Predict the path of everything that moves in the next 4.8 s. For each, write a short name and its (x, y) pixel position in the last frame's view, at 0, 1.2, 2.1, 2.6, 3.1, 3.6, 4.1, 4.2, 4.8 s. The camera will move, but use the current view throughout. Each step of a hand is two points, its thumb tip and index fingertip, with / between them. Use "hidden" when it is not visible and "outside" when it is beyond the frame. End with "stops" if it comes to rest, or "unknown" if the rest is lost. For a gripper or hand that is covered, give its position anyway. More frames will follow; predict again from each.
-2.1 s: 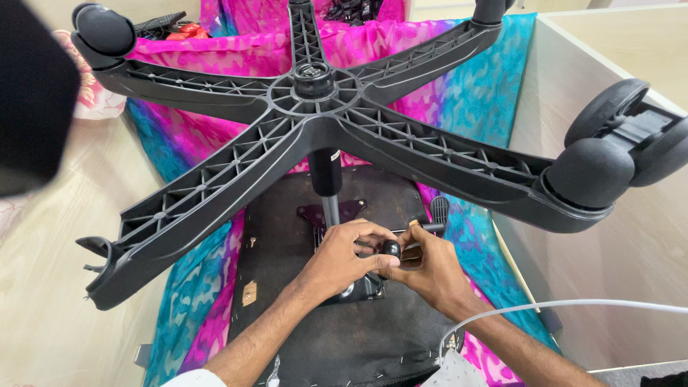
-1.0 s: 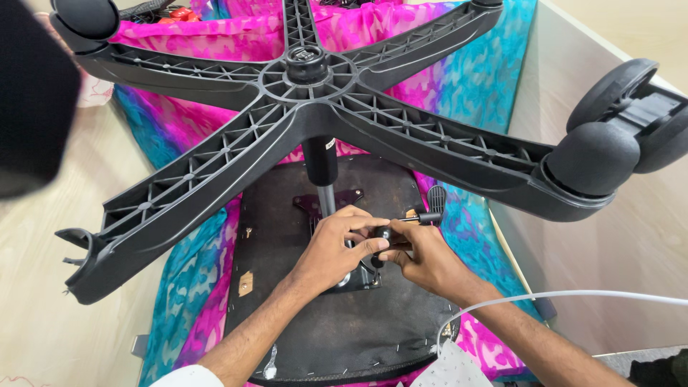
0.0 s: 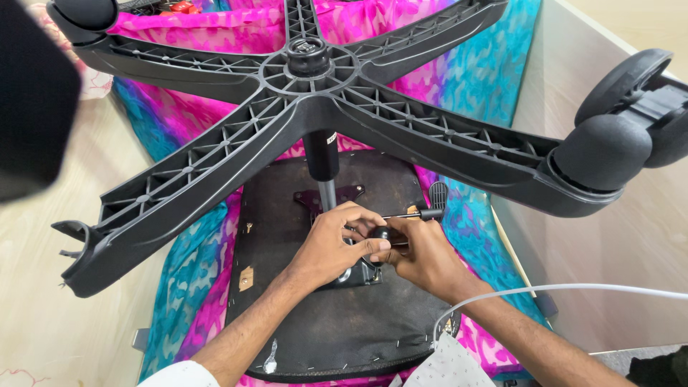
left hand: (385, 243)/(383, 226) (397, 247)/(385, 225) (386, 238)/(384, 220) (387, 233)/(388, 209) (387, 235)/(380, 219) (384, 231)/(389, 216) (388, 233)/(383, 219) (384, 225)/(386, 210) (387, 232)/(379, 221)
right hand: (378, 255)/(374, 229) (371, 263)/(382, 227) (376, 252)/(370, 228) (375, 246)/(380, 224) (377, 251)/(385, 224) (385, 249)/(386, 222) (378, 247)/(381, 226) stops

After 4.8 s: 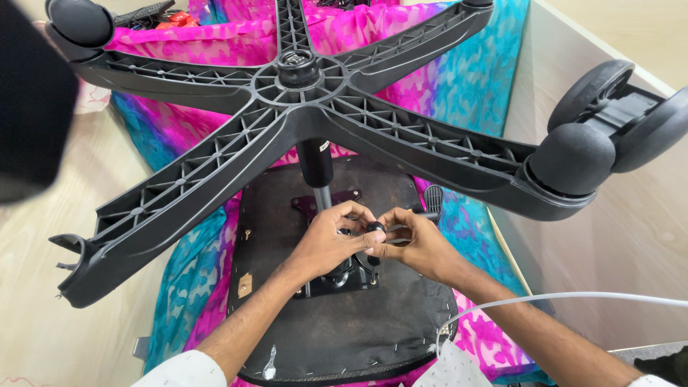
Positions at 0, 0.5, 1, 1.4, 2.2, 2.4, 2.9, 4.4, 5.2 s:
left hand: (382, 238)/(374, 226) (382, 238)/(381, 222) (383, 242)/(389, 229) (389, 249)/(380, 232) (387, 245)/(378, 229) (386, 244)/(386, 225) (384, 248)/(386, 235) (381, 242)/(385, 224) (379, 229)/(381, 218)
right hand: (370, 251)/(375, 229) (375, 256)/(376, 225) (379, 258)/(378, 244) (374, 261)/(381, 237) (378, 261)/(383, 230) (377, 259)/(381, 231) (374, 261)/(379, 227) (380, 259)/(374, 230) (381, 252)/(375, 232)

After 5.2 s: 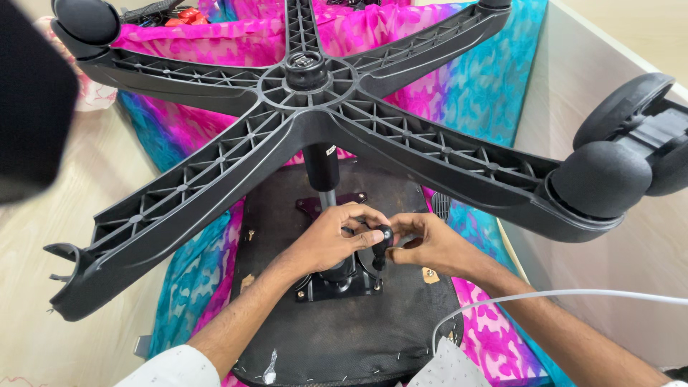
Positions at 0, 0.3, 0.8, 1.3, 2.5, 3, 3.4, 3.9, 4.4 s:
left hand: (384, 238)/(386, 225) (386, 245)/(382, 230) (383, 246)/(393, 231) (382, 254)/(390, 234) (383, 243)/(386, 230) (383, 242)/(390, 228) (386, 255)/(385, 238) (390, 256)/(386, 238) (389, 247)/(389, 237)
right hand: (385, 260)/(379, 239) (379, 258)/(381, 239) (391, 263)/(379, 251) (390, 267)/(384, 257) (383, 261)/(379, 231) (387, 263)/(379, 245) (382, 267)/(381, 245) (383, 266)/(386, 243) (382, 268)/(380, 244)

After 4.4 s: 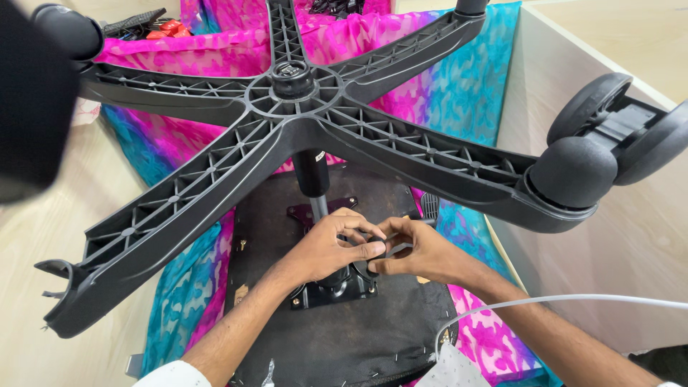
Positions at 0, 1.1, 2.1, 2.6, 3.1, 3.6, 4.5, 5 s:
left hand: (382, 249)/(382, 239) (379, 248)/(383, 233) (383, 250)/(380, 236) (381, 244)/(388, 232) (380, 244)/(386, 235) (382, 252)/(377, 238) (375, 239)/(383, 229) (374, 233)/(384, 225)

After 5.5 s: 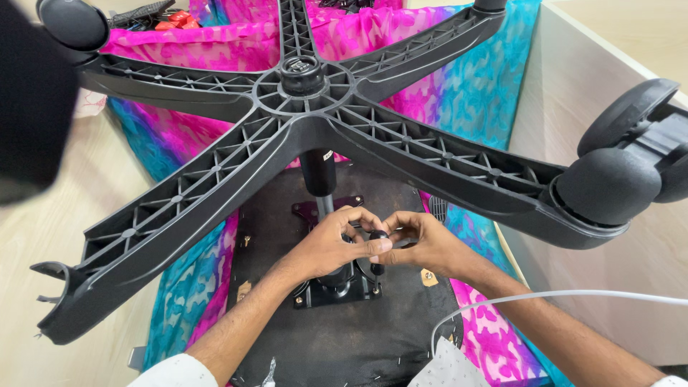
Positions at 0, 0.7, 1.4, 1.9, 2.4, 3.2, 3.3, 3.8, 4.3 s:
right hand: (377, 263)/(379, 242) (384, 265)/(376, 244) (386, 260)/(380, 245) (383, 263)/(381, 239) (381, 266)/(381, 247) (379, 264)/(385, 243) (382, 265)/(386, 245) (388, 262)/(382, 240) (394, 255)/(381, 243)

